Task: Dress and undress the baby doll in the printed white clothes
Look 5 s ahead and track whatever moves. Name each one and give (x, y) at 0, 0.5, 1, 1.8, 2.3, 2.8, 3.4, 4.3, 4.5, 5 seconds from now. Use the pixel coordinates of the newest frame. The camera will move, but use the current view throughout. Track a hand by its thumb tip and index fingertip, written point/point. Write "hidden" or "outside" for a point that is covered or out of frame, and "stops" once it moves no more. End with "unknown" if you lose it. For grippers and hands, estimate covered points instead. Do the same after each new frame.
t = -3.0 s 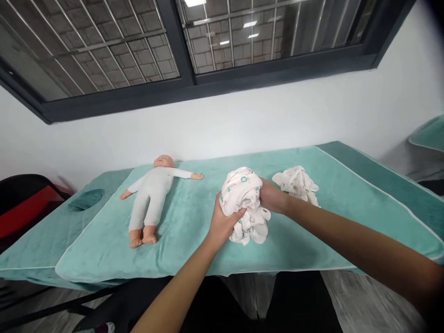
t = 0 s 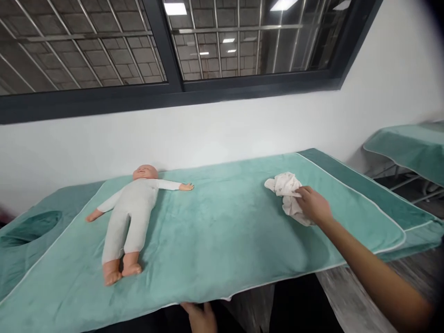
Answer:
printed white baby shirt: (293, 207) (293, 207) (288, 205) (230, 232) (229, 237) (253, 228) (251, 230) (247, 240) (242, 228) (227, 201)
printed white baby pants: (287, 185) (318, 182) (318, 187) stops
left hand: (202, 295)/(193, 288) (204, 300)/(180, 290) (192, 315)/(183, 304) (207, 229)/(206, 221) (197, 222)/(209, 217) (226, 214)/(224, 207) (227, 215)/(219, 221) (189, 213)/(188, 213) (191, 212)/(185, 218) (199, 190)/(193, 191)
right hand: (298, 197)/(296, 193) (340, 181)/(344, 178) (279, 197)/(281, 200) (230, 210)/(229, 206) (222, 208)/(224, 208) (257, 198)/(265, 193) (241, 188)/(246, 192) (281, 201)/(284, 205) (270, 198)/(279, 200) (248, 183)/(249, 182)

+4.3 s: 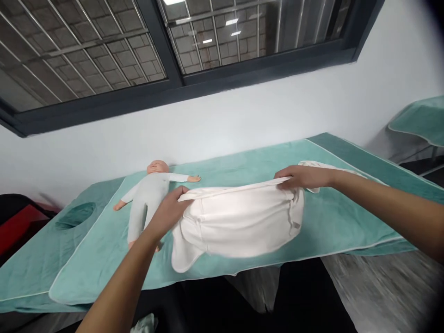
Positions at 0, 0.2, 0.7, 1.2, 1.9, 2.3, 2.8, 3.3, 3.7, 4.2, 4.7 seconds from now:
printed white baby shirt: (239, 220) (241, 216) (232, 194) (233, 195) (230, 193) stops
left hand: (191, 199)/(191, 200) (196, 199)/(191, 205) (205, 180)/(200, 181) (207, 182)/(203, 179) (212, 187)/(213, 180) (216, 210)/(221, 202) (214, 211)/(218, 209) (211, 211)/(214, 206) stops
right hand: (278, 186)/(282, 190) (270, 184)/(280, 186) (252, 172)/(253, 170) (242, 178)/(238, 170) (230, 179)/(233, 175) (226, 196)/(224, 186) (250, 204)/(249, 206) (246, 206)/(248, 209) (268, 175)/(270, 174) (269, 176)/(266, 177) (276, 165)/(273, 162)

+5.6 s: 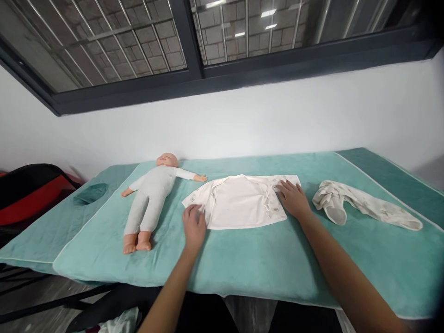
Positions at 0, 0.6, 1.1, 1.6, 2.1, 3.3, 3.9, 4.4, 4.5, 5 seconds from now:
printed white baby shirt: (240, 202) (239, 202) (239, 204) (238, 203) (239, 203) (239, 204) (223, 211) stops
left hand: (201, 212)/(202, 206) (179, 196)/(178, 193) (196, 199)/(197, 191) (196, 207)/(199, 203) (215, 233)/(224, 226) (214, 232)/(217, 232) (148, 209)/(146, 203) (140, 203)/(152, 205) (140, 203)/(151, 204) (149, 207)/(159, 203)
right hand: (281, 191)/(279, 185) (281, 190)/(278, 183) (278, 187)/(282, 180) (272, 213)/(275, 205) (291, 211)/(289, 208) (295, 216)/(297, 210) (220, 200)/(218, 196) (162, 168)/(168, 170) (160, 168)/(165, 171) (165, 162)/(166, 167)

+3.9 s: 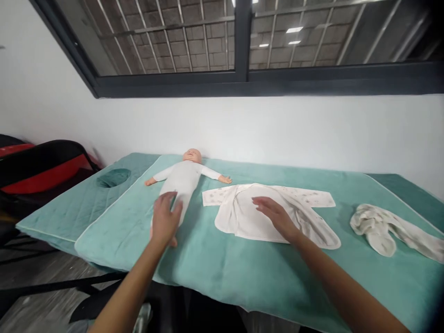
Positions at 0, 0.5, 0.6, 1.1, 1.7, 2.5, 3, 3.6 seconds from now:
baby doll in white bodysuit: (180, 181) (181, 181) (180, 181) (195, 183) (277, 206) (273, 200) (277, 201) (277, 199)
printed white baby shirt: (260, 215) (260, 215) (260, 215) (260, 215) (260, 215) (241, 221) (240, 217) (241, 212)
left hand: (182, 203)/(179, 195) (168, 194)/(177, 198) (167, 195)/(176, 197) (182, 200)/(189, 198) (276, 229)/(272, 219) (232, 191)/(228, 193) (226, 188)/(223, 187) (236, 185)/(236, 185)
right hand: (259, 206)/(254, 201) (190, 162)/(193, 166) (188, 162)/(190, 166) (200, 158)/(198, 162) (276, 178)/(273, 177) (232, 202)/(234, 196) (239, 190)/(245, 189) (243, 191)/(240, 190)

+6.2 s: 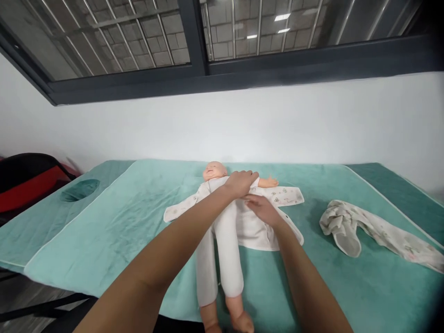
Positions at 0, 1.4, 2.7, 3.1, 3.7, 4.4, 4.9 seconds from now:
baby doll in white bodysuit: (217, 206) (225, 202) stops
printed white baby shirt: (253, 224) (231, 216) (223, 218) (231, 204) (237, 204) (243, 200) (251, 200)
left hand: (246, 185)/(254, 181) (222, 182)/(223, 184) (200, 217)/(203, 212) (214, 196)/(214, 194) (236, 209)/(238, 194) (201, 206)/(200, 203) (199, 206)/(199, 203)
right hand: (246, 201)/(241, 197) (253, 213)/(241, 199) (245, 202)/(249, 215) (245, 200)/(249, 203) (254, 194)/(254, 201) (250, 199)/(254, 206) (274, 209)/(275, 208)

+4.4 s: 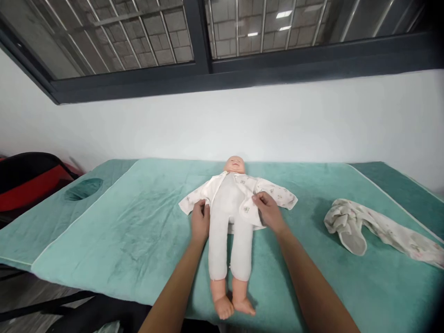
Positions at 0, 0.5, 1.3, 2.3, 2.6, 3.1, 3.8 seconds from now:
printed white baby shirt: (248, 199) (257, 200) (251, 208) stops
printed white baby pants: (371, 226) (371, 226) (304, 208) (228, 257) (226, 276) (197, 332) outside
left hand: (206, 205)/(205, 202) (204, 205)/(203, 202) (206, 208)/(210, 205) (221, 228)/(225, 205) (204, 247)/(214, 217) (187, 240)/(193, 208) (203, 306)/(210, 276)
right hand: (255, 198)/(259, 205) (279, 208)/(280, 207) (317, 202)/(314, 201) (259, 290)/(238, 295) (256, 239)/(256, 214) (226, 251)/(231, 247) (225, 316)/(229, 305)

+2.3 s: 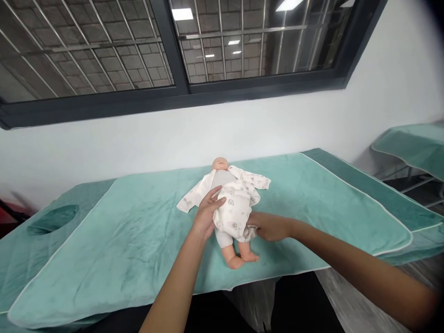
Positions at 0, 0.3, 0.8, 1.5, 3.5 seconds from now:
printed white baby pants: (234, 211) (236, 217) (231, 227) (237, 228) (222, 249)
left hand: (225, 198)/(223, 187) (218, 206)/(220, 189) (208, 200)/(206, 184) (231, 212)/(229, 209) (221, 222)/(222, 213)
right hand: (257, 233)/(245, 238) (249, 201)/(245, 188) (235, 196)/(236, 198) (243, 212)/(242, 219) (233, 236)/(225, 233)

